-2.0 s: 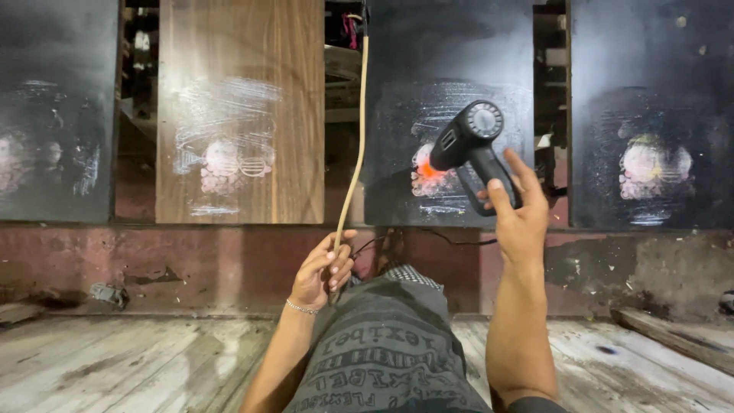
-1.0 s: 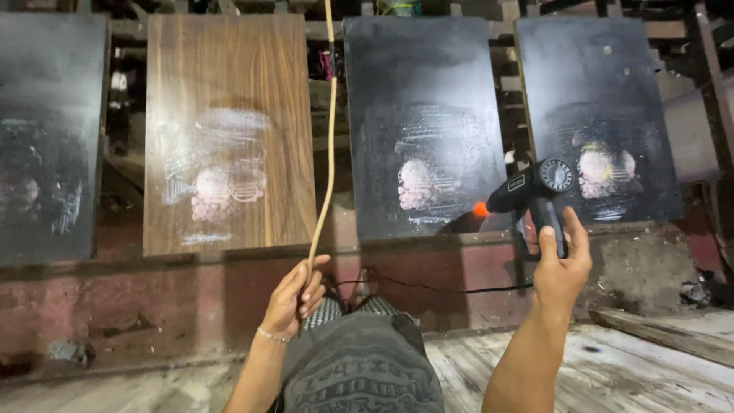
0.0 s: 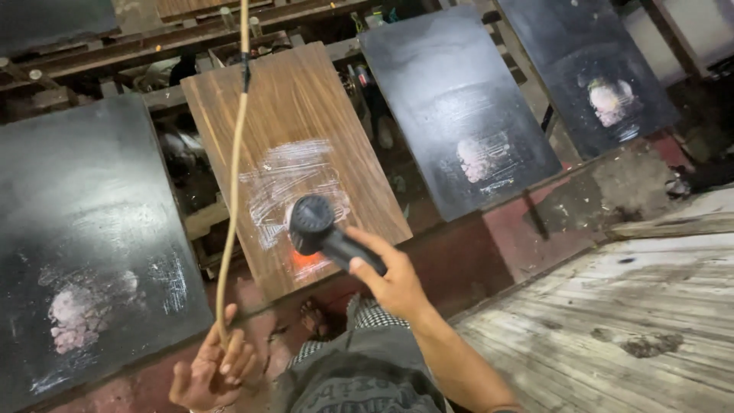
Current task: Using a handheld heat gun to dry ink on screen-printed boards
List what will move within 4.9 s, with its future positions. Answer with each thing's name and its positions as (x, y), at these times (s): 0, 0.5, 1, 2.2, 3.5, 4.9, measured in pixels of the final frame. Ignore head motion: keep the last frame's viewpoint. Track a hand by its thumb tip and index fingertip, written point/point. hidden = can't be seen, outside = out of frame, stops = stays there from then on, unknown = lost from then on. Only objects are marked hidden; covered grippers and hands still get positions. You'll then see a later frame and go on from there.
black heat gun: (325, 235) (361, 212) (359, 205) (367, 204) (340, 188) (346, 161)
beige power cable: (235, 184) (191, 175) (200, 193) (190, 164) (185, 192) (188, 186)
left hand: (181, 362)/(237, 311) (151, 347)/(190, 298) (145, 348)/(194, 288) (126, 328)/(184, 279) (128, 334)/(188, 281) (141, 322)/(194, 276)
right hand: (354, 262)/(349, 230) (389, 238)/(388, 209) (391, 234)/(391, 206) (385, 235)/(394, 209) (367, 221)/(372, 194) (370, 190)/(376, 163)

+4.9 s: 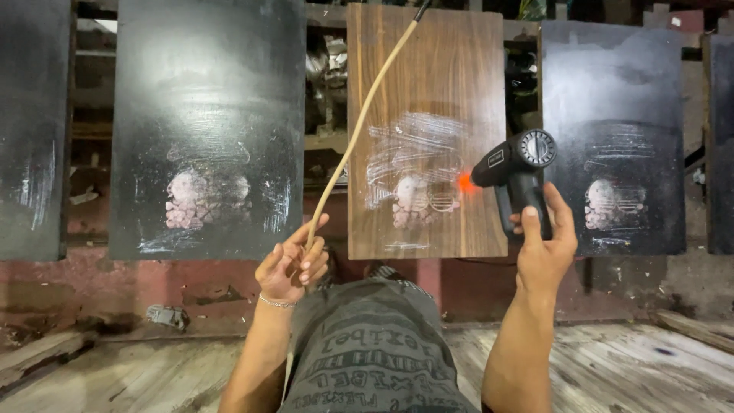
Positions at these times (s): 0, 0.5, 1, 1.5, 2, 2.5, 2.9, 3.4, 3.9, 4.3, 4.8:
black heat gun: (518, 170) (416, 152) (408, 143) (495, 141) (484, 123) (405, 97) (455, 97) (498, 94) (418, 80) (460, 75) (510, 84)
beige power cable: (358, 132) (354, 135) (338, 135) (346, 134) (354, 132) (344, 124) (350, 122) (353, 116) (350, 116) (356, 117) (358, 111)
left hand: (278, 244)/(327, 218) (275, 258)/(327, 226) (263, 269)/(315, 233) (268, 261)/(316, 230) (276, 262)/(324, 230) (271, 269)/(318, 231) (279, 262)/(324, 226) (286, 257)/(329, 221) (284, 266)/(327, 226) (291, 261)/(333, 224) (290, 255)/(333, 221)
right hand: (531, 209)/(552, 186) (440, 188)/(453, 158) (435, 176)/(445, 146) (512, 176)/(530, 152) (501, 157)/(519, 134) (433, 123)/(443, 93) (480, 129)/(492, 101) (518, 125)/(534, 103) (447, 108)/(458, 78) (483, 104)/(496, 77) (526, 115)/(543, 91)

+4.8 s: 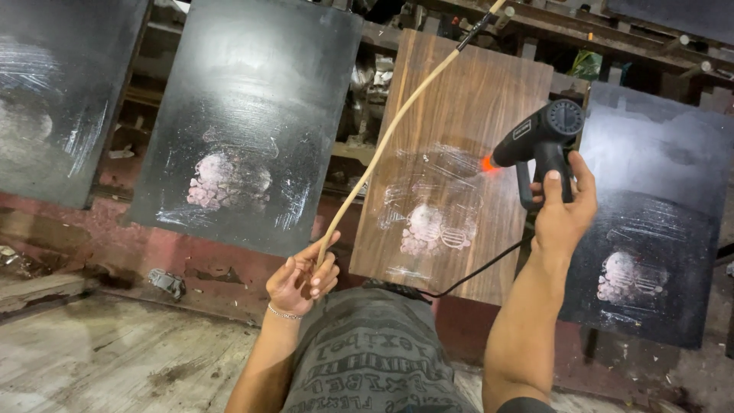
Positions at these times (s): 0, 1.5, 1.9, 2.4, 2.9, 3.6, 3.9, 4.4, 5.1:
black heat gun: (544, 140) (519, 158) (442, 162) (522, 192) (420, 200) (495, 246) (517, 272) (424, 287) (507, 307)
beige power cable: (388, 135) (417, 89) (411, 97) (357, 157) (344, 171) (369, 183) (377, 192) (386, 203) (382, 212)
left hand: (290, 259)/(339, 234) (293, 253)/(335, 233) (286, 253)/(329, 234) (253, 257)/(305, 242) (234, 264)/(289, 251) (260, 275)/(314, 262) (270, 278)/(322, 265) (289, 281)/(339, 270) (290, 286)/(340, 272)
right hand: (554, 174)/(576, 154) (532, 194)/(550, 173) (466, 196)/(477, 172) (526, 230)/(552, 216) (432, 241)/(454, 220) (501, 290)/(526, 274) (518, 314)/(545, 300) (437, 335)/(456, 308) (516, 359)/(545, 342)

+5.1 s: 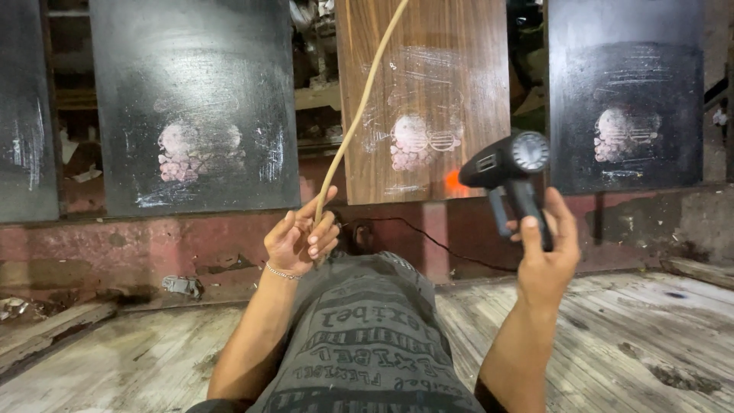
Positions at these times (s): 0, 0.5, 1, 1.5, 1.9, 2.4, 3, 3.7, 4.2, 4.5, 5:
black heat gun: (512, 172) (523, 133) (396, 107) (418, 100) (508, 107) (486, 87) (374, 90) (171, 174) (17, 206) (25, 205) (152, 201)
beige power cable: (360, 111) (348, 118) (332, 113) (332, 114) (335, 116) (326, 129) (281, 132) (15, 133) outside outside outside
left hand: (290, 213)/(337, 189) (283, 234)/(325, 208) (267, 253)/(311, 217) (268, 249)/(310, 213) (275, 251)/(313, 218) (266, 267)/(303, 230) (207, 295)/(246, 246) outside outside outside outside
right hand: (531, 217)/(556, 192) (537, 176)/(557, 152) (428, 141)/(440, 106) (449, 134)/(463, 102) (526, 143)/(545, 118) (506, 124)/(521, 96) (404, 120)/(416, 88) (182, 232)/(210, 203) (40, 248)/(50, 214) (45, 253)/(61, 217) (161, 251)/(181, 224)

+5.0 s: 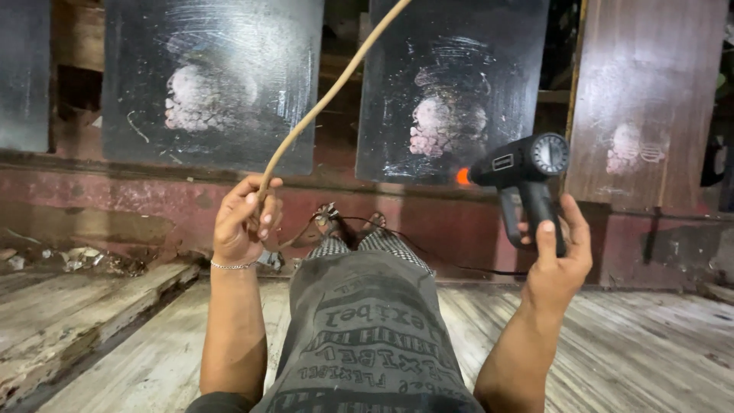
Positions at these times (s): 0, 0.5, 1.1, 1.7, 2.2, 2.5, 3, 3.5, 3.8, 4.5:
black heat gun: (528, 174) (583, 172) (461, 153) (444, 158) (524, 150) (583, 146) (578, 125) (479, 91) (442, 61) outside
beige power cable: (327, 99) (342, 97) (330, 106) (342, 100) (357, 93) (375, 87) (381, 86) (367, 62) (366, 41) (376, 15)
left hand: (253, 195)/(276, 181) (269, 192)/(296, 180) (255, 210)/(285, 191) (267, 209)/(295, 189) (293, 189)/(319, 171) (312, 184)/(337, 165) (326, 184)/(346, 167) (300, 177)/(324, 157) (284, 178)/(309, 159) (282, 163)/(308, 149)
right hand: (547, 222)/(570, 200) (593, 216)/(616, 199) (497, 196)/(510, 164) (481, 201)/(490, 168) (558, 197)/(574, 168) (610, 193)/(633, 167) (602, 168)/(619, 145) (518, 132)/(529, 99) (485, 101)/(493, 65) (511, 1)/outside

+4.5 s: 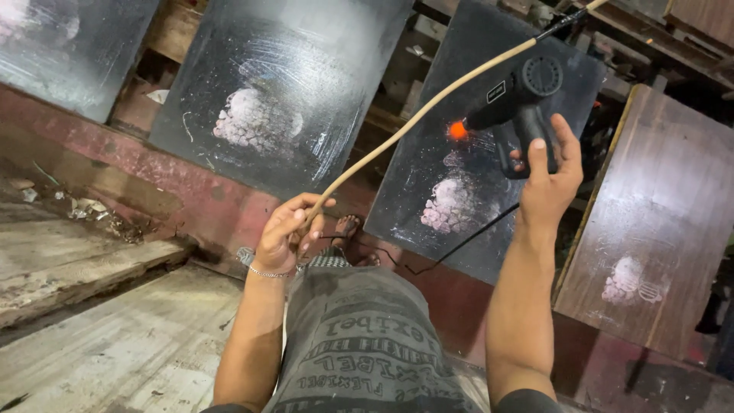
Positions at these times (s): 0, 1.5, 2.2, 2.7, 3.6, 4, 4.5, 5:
black heat gun: (523, 103) (611, 180) (605, 249) (589, 283) (621, 253) (561, 273) (400, 193) (246, 112)
beige power cable: (422, 112) (470, 131) (492, 156) (492, 161) (482, 151) (457, 153) (389, 119) (188, 17)
left hand: (300, 210)/(327, 202) (360, 209)/(385, 204) (400, 216)/(420, 212) (406, 218)/(426, 214) (377, 231)/(400, 224) (342, 231)/(366, 227) (207, 200)/(220, 205) outside/(38, 106)
right hand: (540, 139)/(561, 115) (618, 217)/(645, 205) (610, 296)/(638, 284) (599, 336)/(625, 323) (625, 294)/(656, 283) (554, 336)/(568, 304) (385, 255)/(392, 224) (234, 168)/(265, 135)

